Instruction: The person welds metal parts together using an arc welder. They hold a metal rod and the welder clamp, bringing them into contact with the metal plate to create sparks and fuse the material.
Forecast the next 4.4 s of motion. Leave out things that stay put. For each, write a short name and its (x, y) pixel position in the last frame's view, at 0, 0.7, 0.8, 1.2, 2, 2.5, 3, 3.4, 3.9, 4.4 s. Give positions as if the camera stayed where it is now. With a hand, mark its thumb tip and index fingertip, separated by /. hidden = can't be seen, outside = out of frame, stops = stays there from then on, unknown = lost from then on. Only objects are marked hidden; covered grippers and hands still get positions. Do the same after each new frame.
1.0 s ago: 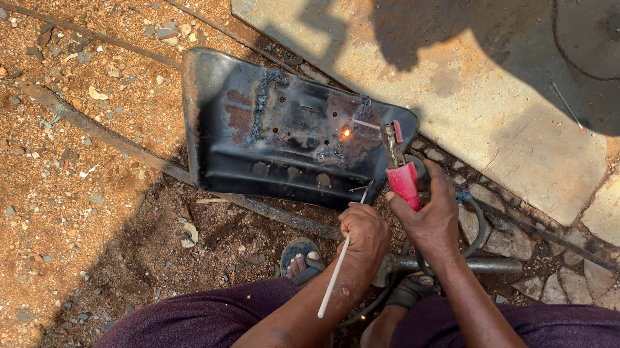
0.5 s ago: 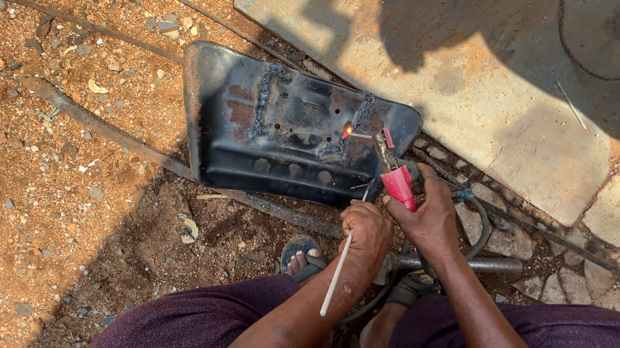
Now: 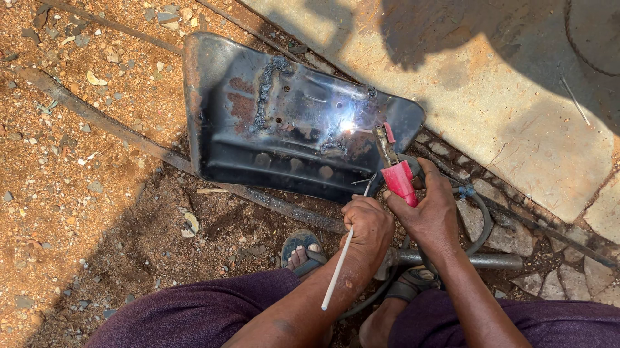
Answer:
red welding clamp with electrode: (396, 174) (398, 173) (398, 172) (397, 172) (408, 172) (423, 169) (423, 174) (406, 165) (401, 169) (397, 170)
right hand: (389, 197)/(423, 158) (390, 195)/(425, 157) (389, 195)/(425, 157) (389, 194)/(422, 156) (400, 183)/(421, 164) (411, 181)/(431, 162) (407, 183)/(436, 156) (400, 191)/(439, 154) (395, 196)/(433, 158) (389, 195)/(428, 157)

